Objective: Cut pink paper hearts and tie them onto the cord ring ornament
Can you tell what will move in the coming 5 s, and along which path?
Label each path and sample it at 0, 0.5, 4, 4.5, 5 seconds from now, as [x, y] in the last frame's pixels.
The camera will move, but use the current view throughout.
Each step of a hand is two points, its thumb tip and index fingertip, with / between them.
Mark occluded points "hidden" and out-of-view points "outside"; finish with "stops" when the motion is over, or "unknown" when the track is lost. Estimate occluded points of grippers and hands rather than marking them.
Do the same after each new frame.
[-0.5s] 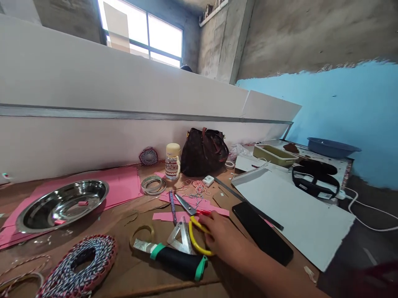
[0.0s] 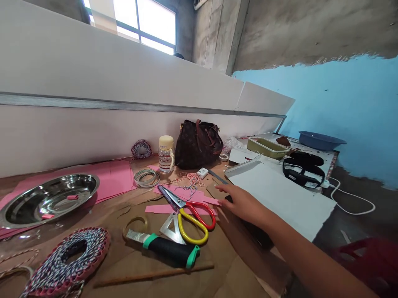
scissors with red and yellow handles: [188, 215] [182, 215] [205, 186] stops
steel bowl: [51, 199] [51, 199] [51, 199] [34, 186] [48, 202]
purple pen: [168, 199] [168, 199] [158, 216] [155, 218] [151, 219]
right hand: [220, 199]/[216, 187] [191, 222]/[185, 207] [179, 230]/[172, 219] [176, 234]/[171, 221] [176, 233]/[172, 220]

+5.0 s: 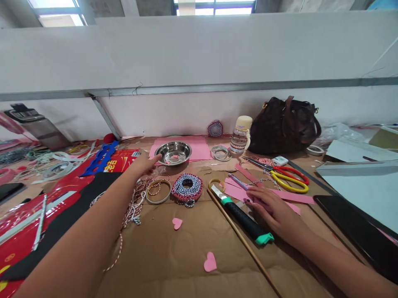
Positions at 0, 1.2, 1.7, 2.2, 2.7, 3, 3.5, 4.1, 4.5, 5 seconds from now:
larger pink paper heart: [210, 262] [210, 262] [210, 262] [210, 262] [211, 262] [219, 248] [214, 245] [205, 247] stops
purple pen: [239, 183] [240, 183] [243, 192] stops
left hand: [163, 156]/[158, 155] [156, 211]/[152, 217] [167, 207]/[165, 214] [214, 246]/[211, 257] [209, 268]/[215, 259] [215, 250]/[218, 255] [216, 242]/[210, 252] [207, 244]/[199, 244] [204, 243]/[199, 245] unknown
right hand: [254, 204]/[247, 193] [253, 204]/[247, 193] [260, 202]/[252, 193] [222, 242]/[215, 246] [235, 209]/[230, 215] [235, 219]/[228, 222] [229, 224]/[221, 227] [220, 243]/[217, 252] [216, 248]/[216, 258] [213, 249]/[216, 257]

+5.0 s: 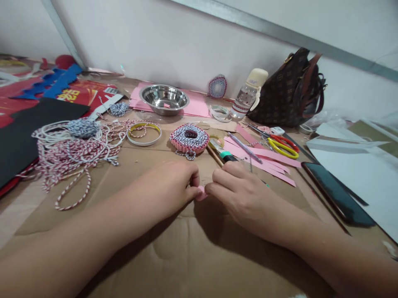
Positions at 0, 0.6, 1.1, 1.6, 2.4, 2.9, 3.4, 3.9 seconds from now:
cord ring ornament with pink edge: [189, 138] [189, 138] [186, 137] [221, 123] [230, 133] stops
short piece of thin cord: [189, 156] [189, 156] [189, 156] [210, 152] [203, 161] [206, 153] [207, 156] [208, 161]
right hand: [214, 192]/[213, 201] [216, 170]/[214, 175] [199, 150]/[191, 138] [227, 146]/[225, 140] [214, 157]/[203, 148] [217, 151]/[215, 155] [216, 151]/[215, 155] [214, 160]/[208, 159]

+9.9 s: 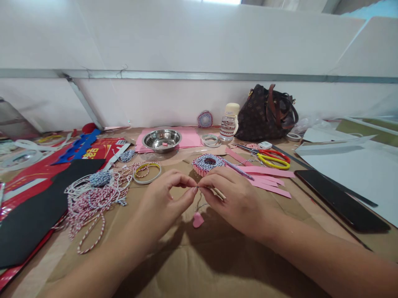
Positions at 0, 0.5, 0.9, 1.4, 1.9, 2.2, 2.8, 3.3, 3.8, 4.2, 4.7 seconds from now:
left hand: [193, 187]/[196, 191] [193, 188]/[196, 192] [193, 186]/[195, 191] [187, 182]/[190, 184] [194, 189]/[197, 188] [193, 188]/[196, 190] [193, 188]/[194, 191] [195, 190]/[196, 193] [196, 190]/[196, 188] [195, 189]/[193, 194] [200, 191]/[196, 190]

